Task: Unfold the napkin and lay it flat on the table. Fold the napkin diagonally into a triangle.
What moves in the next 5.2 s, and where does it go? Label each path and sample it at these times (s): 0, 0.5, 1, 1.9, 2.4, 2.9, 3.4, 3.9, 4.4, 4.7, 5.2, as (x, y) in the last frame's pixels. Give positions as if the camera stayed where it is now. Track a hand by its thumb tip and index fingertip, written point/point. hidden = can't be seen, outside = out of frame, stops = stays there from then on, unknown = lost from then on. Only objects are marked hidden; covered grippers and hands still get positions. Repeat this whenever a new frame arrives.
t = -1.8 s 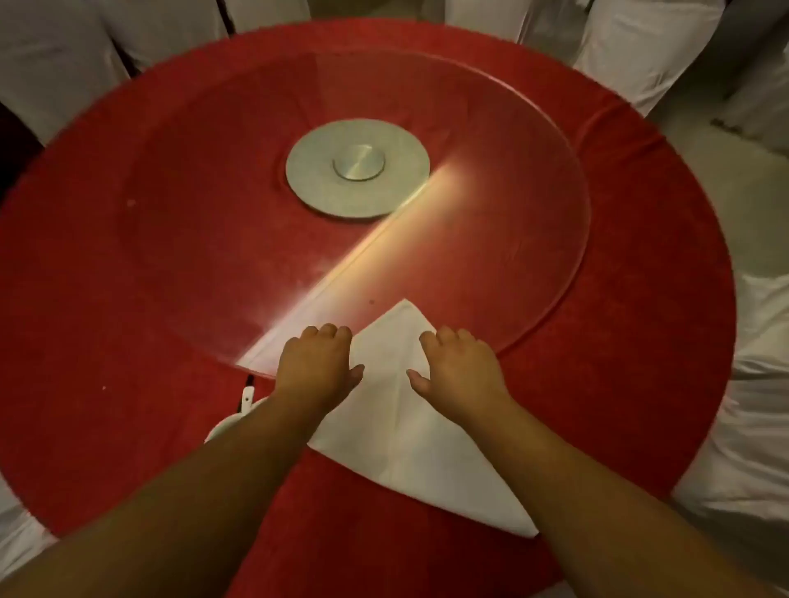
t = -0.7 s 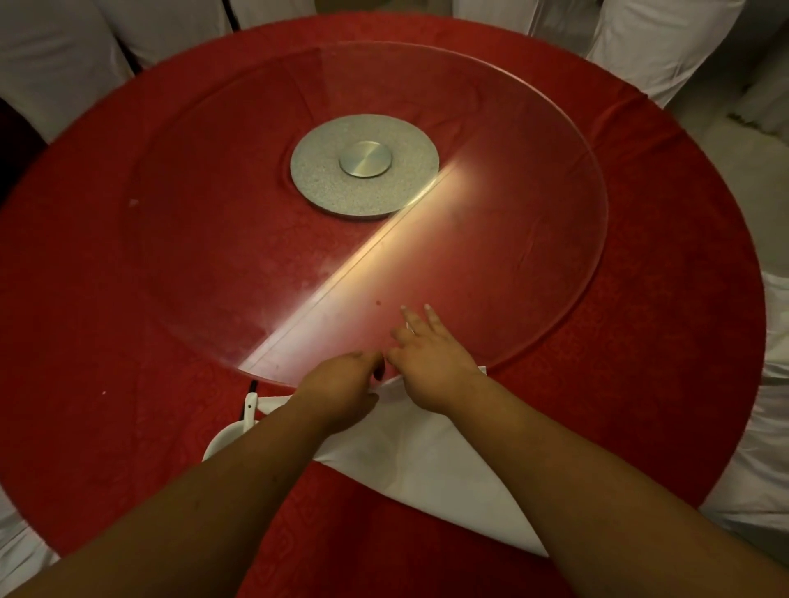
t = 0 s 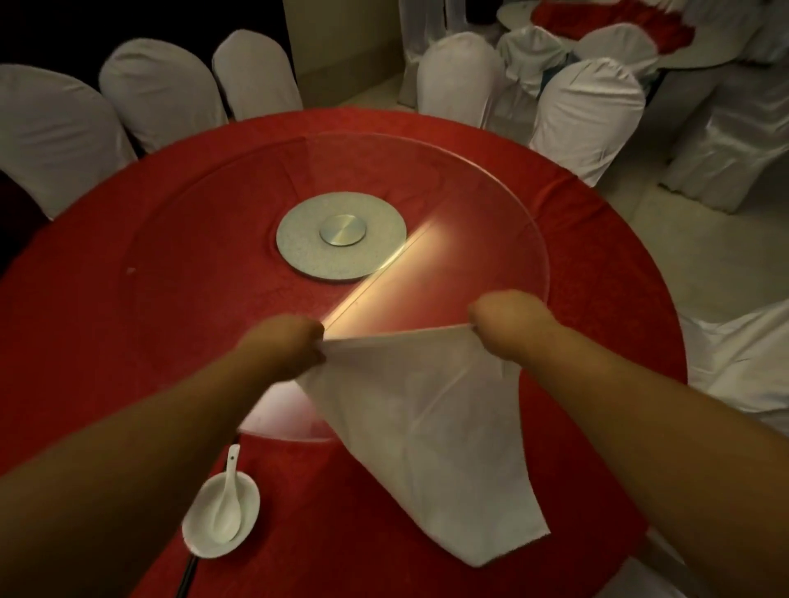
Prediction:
white cloth napkin: (438, 425) (403, 122) (420, 312) (426, 376) (425, 377) (421, 371) (430, 349) (458, 340) stops
left hand: (323, 354)/(314, 348) (272, 10)/(248, 3) (325, 368)/(331, 368) (331, 474)/(332, 467) (336, 483)/(332, 476) (370, 457)/(362, 455) (391, 360)/(374, 338) (381, 320)/(365, 298) (374, 310)/(355, 293) (362, 299)/(348, 290) (351, 288)/(343, 291)
right hand: (486, 324)/(481, 324) outside (562, 337)/(554, 328) (570, 484)/(559, 472) (555, 473)/(549, 468) (391, 467)/(400, 442) (435, 343)/(445, 353) (484, 283)/(491, 291) (492, 287)/(499, 293) (497, 288)/(501, 294) (499, 289)/(504, 291)

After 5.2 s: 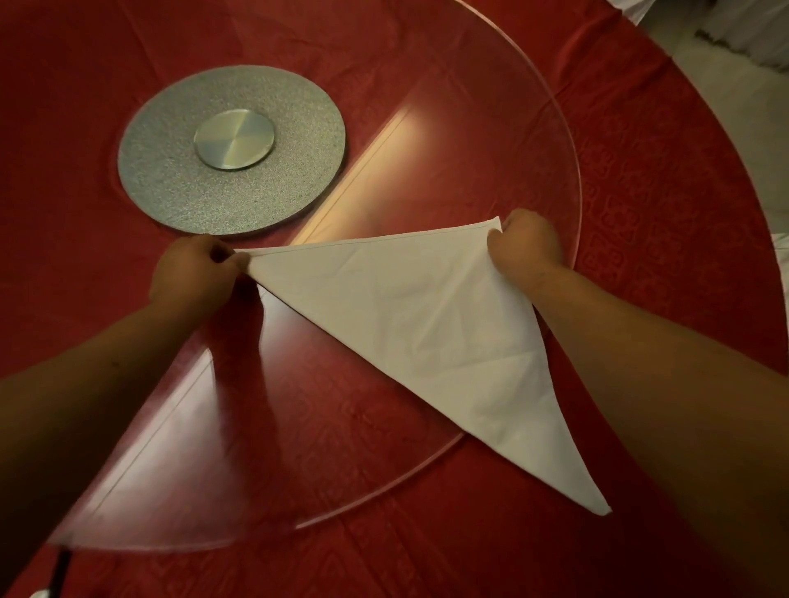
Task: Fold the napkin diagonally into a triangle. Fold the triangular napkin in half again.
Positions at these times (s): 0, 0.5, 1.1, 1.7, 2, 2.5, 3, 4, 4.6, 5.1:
white cloth napkin: (438, 330) (436, 330) (428, 314) (394, 327) (400, 329) (397, 333) (364, 323) (338, 318) (342, 307) (328, 316)
left hand: (244, 255)/(233, 259) (228, 261)/(221, 247) (191, 286)/(186, 284) (155, 341)/(152, 343) (168, 348)/(152, 340) (164, 362)/(154, 346) (164, 360)/(159, 355) (170, 357)/(176, 355) (179, 373)/(180, 370) (205, 379)/(190, 386)
right hand: (502, 233)/(509, 233) (255, 324)/(281, 263) (347, 360)/(385, 309) (510, 360)/(549, 322) (557, 374)/(597, 356) (578, 401)/(595, 403) (429, 333)/(429, 313) (196, 362)/(201, 358) (262, 377)/(274, 317) (334, 345)/(361, 294)

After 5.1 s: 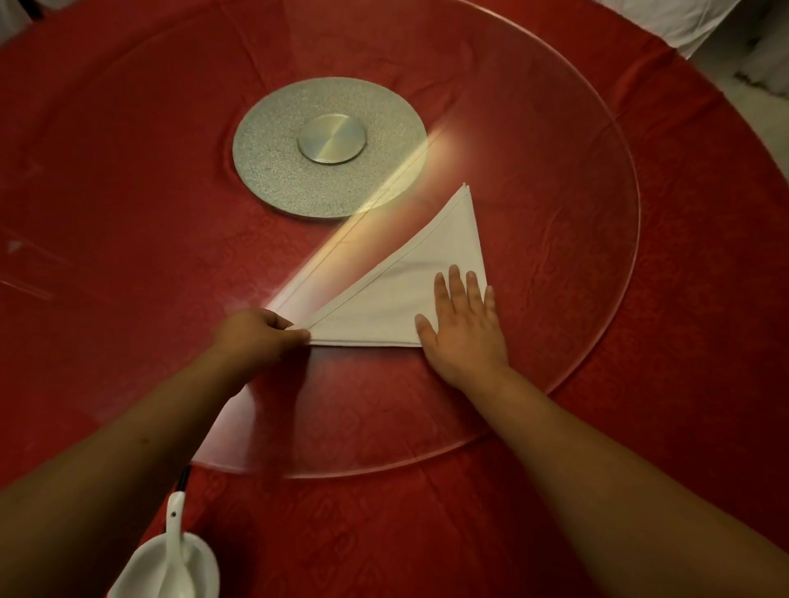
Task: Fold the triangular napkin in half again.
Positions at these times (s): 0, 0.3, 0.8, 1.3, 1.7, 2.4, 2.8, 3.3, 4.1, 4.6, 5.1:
white cloth napkin: (419, 290) (398, 307) (367, 318) (368, 312) (347, 326) (358, 331) (360, 333) (355, 334) (359, 332) (379, 330) (368, 334)
left hand: (311, 334)/(298, 339) (266, 370)/(255, 375) (239, 364)/(226, 374) (236, 352)/(230, 368) (236, 360)/(235, 368) (253, 362)/(258, 368) (253, 362)/(258, 368) (253, 361)/(257, 370) (272, 365)/(272, 374) stops
right hand: (423, 315)/(445, 274) (343, 385)/(328, 336) (380, 249)/(379, 216) (407, 219)/(434, 214) (374, 243)/(376, 240) (279, 356)/(278, 350) (274, 366)/(280, 363) (263, 400)/(271, 356) (405, 365)/(444, 324) (313, 333)/(321, 288) (358, 297)/(369, 258)

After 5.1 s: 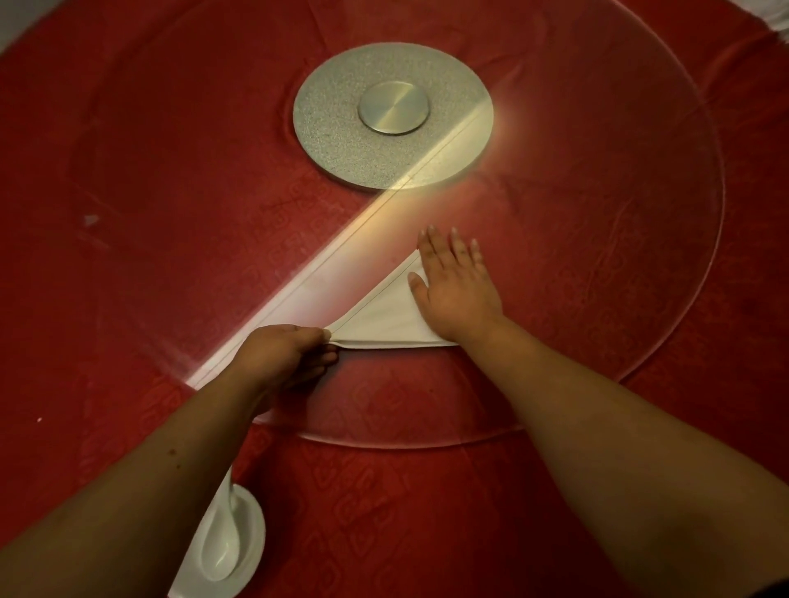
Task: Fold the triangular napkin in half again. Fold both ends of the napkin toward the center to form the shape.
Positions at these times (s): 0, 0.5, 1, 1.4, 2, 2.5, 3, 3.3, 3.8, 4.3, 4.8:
white cloth napkin: (422, 311) (403, 312) (403, 310) (405, 309) (447, 304) (474, 307) (482, 309) (474, 333) (482, 329) (479, 332) (479, 335)
left hand: (328, 335)/(329, 342) (307, 329)/(307, 334) (293, 327)/(292, 339) (300, 319)/(305, 349) (329, 322)/(328, 351) (439, 276)/(437, 233) (457, 285)/(441, 269) (433, 338)/(402, 333) (447, 341)/(409, 343) (444, 342)/(433, 300) (446, 371)/(445, 319)
right hand: (415, 272)/(429, 233) (401, 285)/(410, 243) (314, 341)/(322, 323) (315, 342)/(324, 325) (487, 303)/(485, 304) (523, 317)/(517, 319) (538, 300)/(540, 315) (505, 291)/(512, 298) (510, 269)/(513, 285) (497, 278)/(510, 244) (478, 279)/(496, 240)

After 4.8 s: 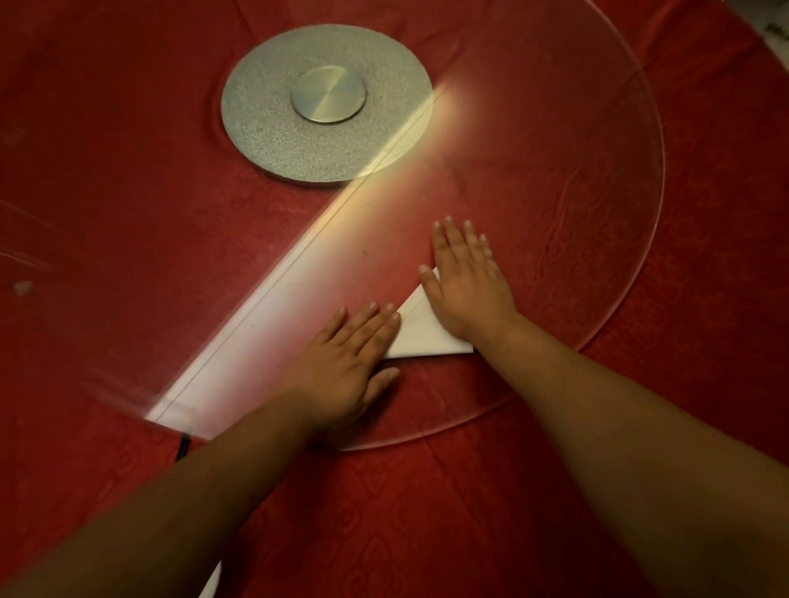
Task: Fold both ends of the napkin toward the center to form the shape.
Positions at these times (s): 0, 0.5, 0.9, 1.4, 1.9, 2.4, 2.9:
white cloth napkin: (430, 324) (435, 319) (425, 320) (364, 413) (278, 561) outside outside
left hand: (397, 366)/(394, 312) (376, 358)/(365, 329) (376, 366)/(364, 366) (328, 481)/(321, 477) outside outside outside
right hand: (425, 267)/(441, 225) (440, 263)/(475, 263) (433, 271)/(456, 271) (365, 357)/(382, 350) (274, 488)/(279, 480) (234, 522)/(246, 514) (220, 499)/(249, 516)

